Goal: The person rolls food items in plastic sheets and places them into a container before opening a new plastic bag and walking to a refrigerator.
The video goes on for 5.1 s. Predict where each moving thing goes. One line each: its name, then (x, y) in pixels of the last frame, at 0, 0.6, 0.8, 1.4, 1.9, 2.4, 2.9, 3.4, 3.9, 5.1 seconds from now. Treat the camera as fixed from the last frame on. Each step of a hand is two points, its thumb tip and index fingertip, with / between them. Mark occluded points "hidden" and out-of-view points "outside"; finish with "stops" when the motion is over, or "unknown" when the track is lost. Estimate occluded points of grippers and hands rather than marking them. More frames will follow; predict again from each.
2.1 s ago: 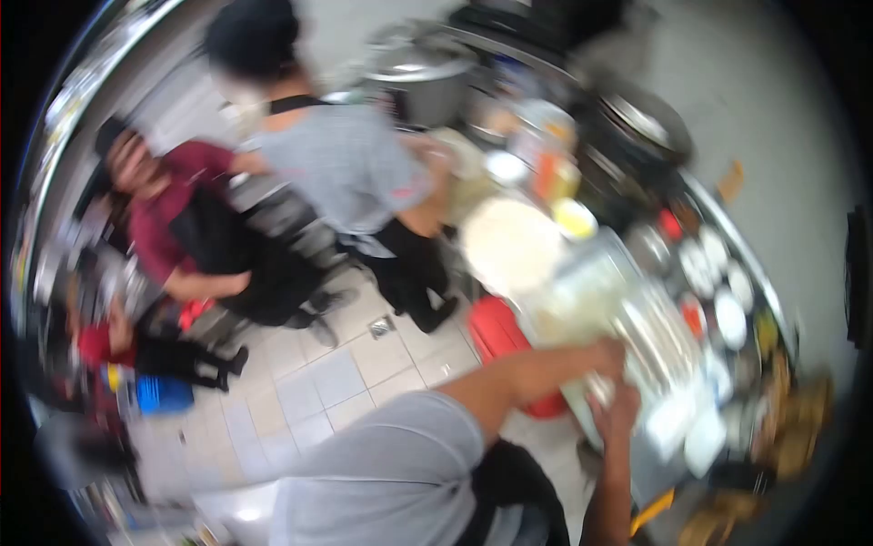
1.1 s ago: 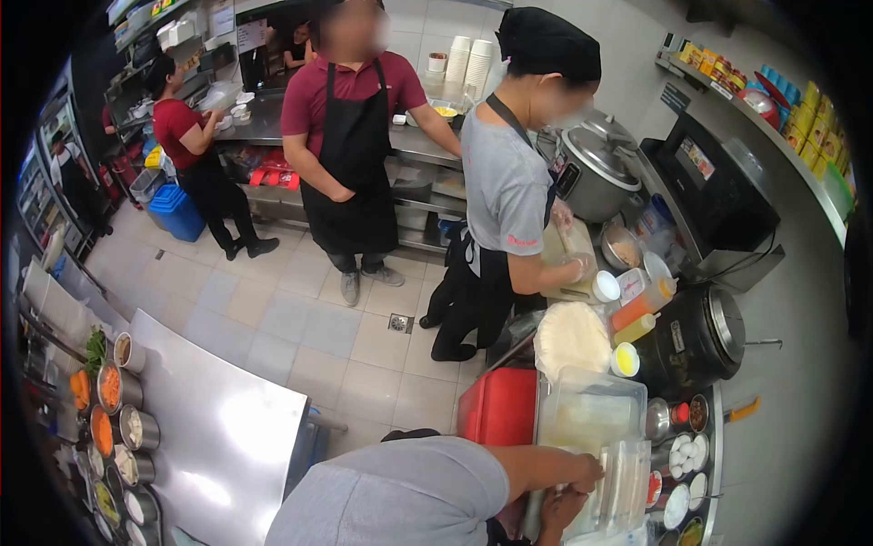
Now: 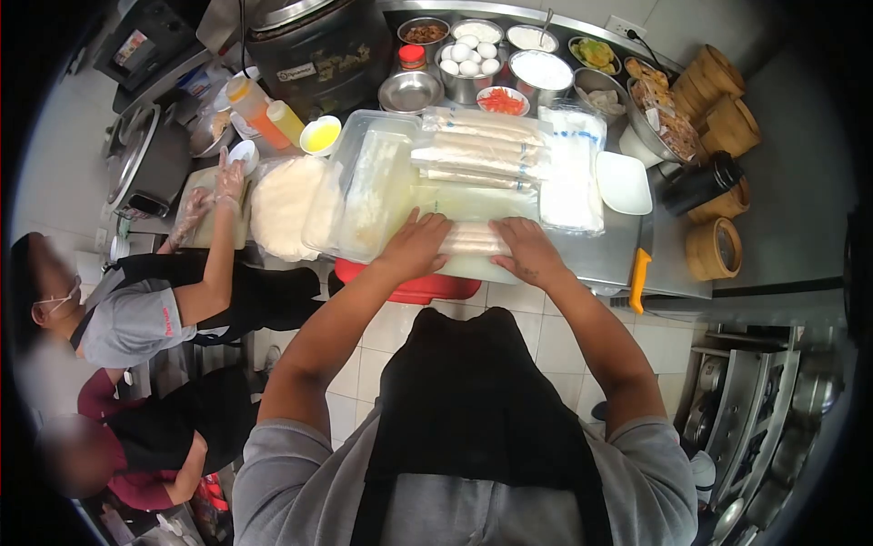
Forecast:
plastic-wrapped pack of spring rolls: (472, 239) (472, 254) (472, 258) (475, 260) (481, 239) (481, 233) (475, 231) (474, 260) (474, 316) (487, 132)
left hand: (445, 255)/(451, 221) (437, 269)/(447, 238) (436, 274)/(448, 243) (435, 267)/(451, 240) (443, 240)/(446, 224) (445, 234)/(453, 208) (467, 248)/(469, 208) (454, 282)/(466, 238) (442, 325)/(462, 302) (449, 112)/(469, 98)
right hand: (496, 256)/(495, 220) (498, 285)/(492, 238) (499, 284)/(492, 243) (499, 276)/(501, 249) (498, 245)/(506, 229) (499, 237)/(505, 213) (476, 250)/(481, 208) (486, 287)/(480, 238) (501, 328)/(482, 312) (521, 122)/(495, 99)

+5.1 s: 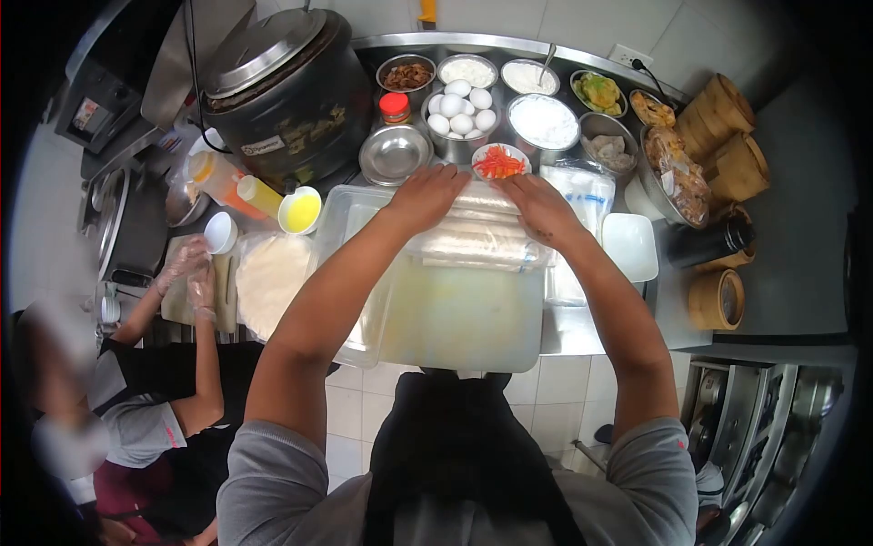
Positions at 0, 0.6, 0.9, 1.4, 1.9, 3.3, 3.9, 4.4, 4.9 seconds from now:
left hand: (442, 193)/(464, 173) (445, 222)/(456, 176) (485, 236)/(469, 179) (448, 400)/(435, 412) (395, 437)/(397, 444) outside/(447, 543) unknown
right hand: (525, 203)/(495, 178) (522, 230)/(513, 182) (506, 260)/(510, 201) (475, 348)/(488, 346) (472, 345)/(486, 342) unknown

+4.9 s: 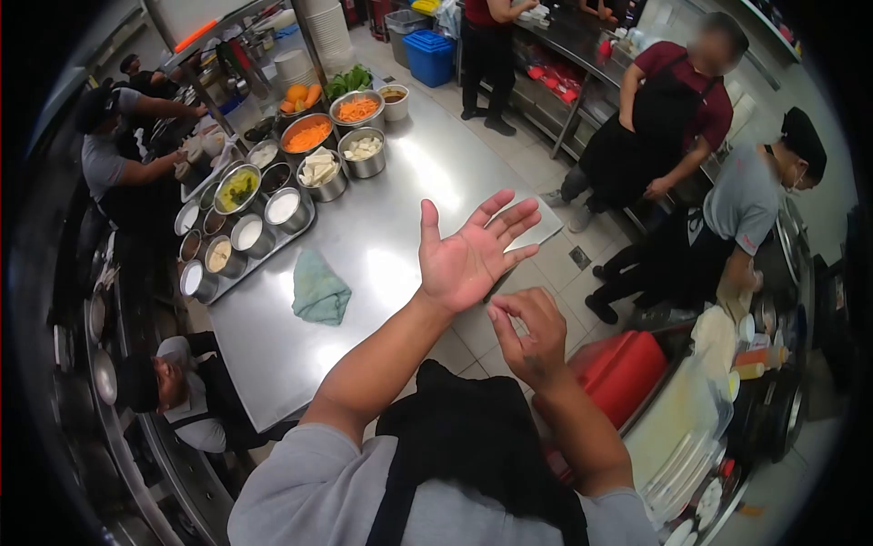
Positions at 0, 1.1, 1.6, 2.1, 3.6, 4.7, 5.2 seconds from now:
left hand: (422, 194)/(512, 187) (709, 296)/(720, 324) (743, 353)/(734, 383) (751, 363)/(739, 355) (804, 380)/(791, 383) (742, 420)/(740, 403) (729, 424)/(729, 408)
right hand: (494, 307)/(500, 298) (675, 349)/(683, 348) (693, 382)/(696, 385) (672, 374)/(669, 382) outside outside outside

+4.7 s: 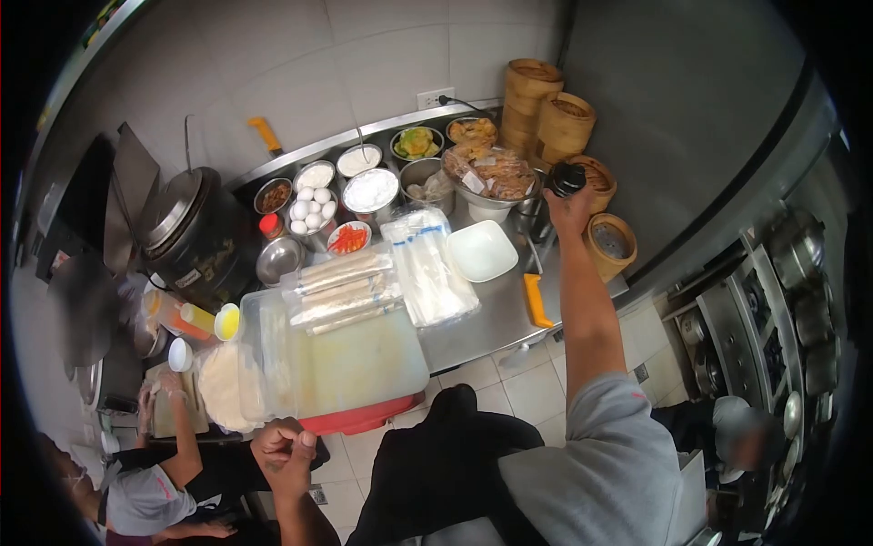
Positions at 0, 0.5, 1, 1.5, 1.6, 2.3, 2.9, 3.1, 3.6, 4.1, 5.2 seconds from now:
black thermos bottle: (565, 186) (576, 197) (570, 210) stops
left hand: (306, 426)/(299, 444) (316, 412)/(311, 434) (360, 413)/(353, 430) (346, 493)/(350, 504) (345, 501)/(351, 513) (347, 506)/(353, 513) (371, 543)/(377, 544) outside outside stops
right hand: (547, 189)/(575, 182) (564, 199)/(600, 188) (408, 366)/(411, 364) (407, 393)/(414, 391) (399, 402)/(404, 399) (352, 429)/(354, 424) (356, 431)/(358, 425) (357, 436)/(355, 433) (356, 433)/(342, 425) (357, 419)/(339, 414) (361, 420)/(338, 419)

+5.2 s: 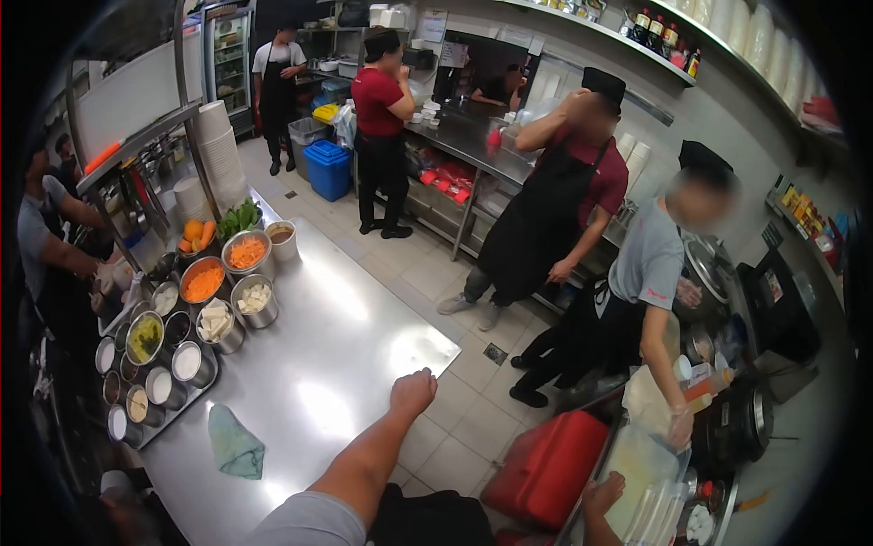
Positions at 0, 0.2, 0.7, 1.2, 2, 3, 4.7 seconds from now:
left hand: (434, 375)/(425, 378) (433, 375)/(425, 378) (434, 375)/(426, 378) (440, 378)/(429, 383) (438, 379)/(427, 384) (568, 433)/(559, 430) unknown
right hand: (594, 481)/(612, 470) (594, 481)/(612, 470) (596, 481)/(613, 470) (604, 479)/(620, 470) (605, 479)/(621, 471) outside unknown

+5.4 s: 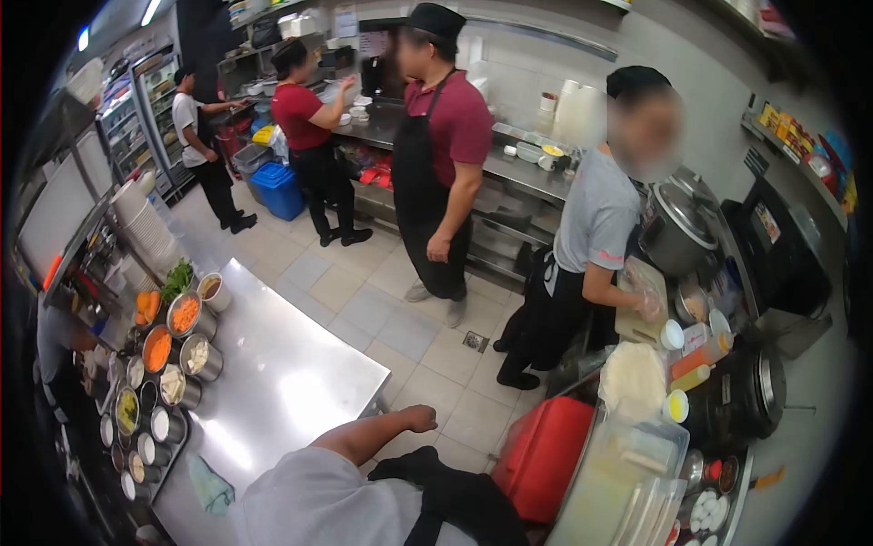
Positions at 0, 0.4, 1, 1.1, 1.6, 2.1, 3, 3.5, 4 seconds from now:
clear empty plastic bag: hidden hidden hidden hidden (708, 490) (521, 447) (517, 455) (510, 487) (551, 530)

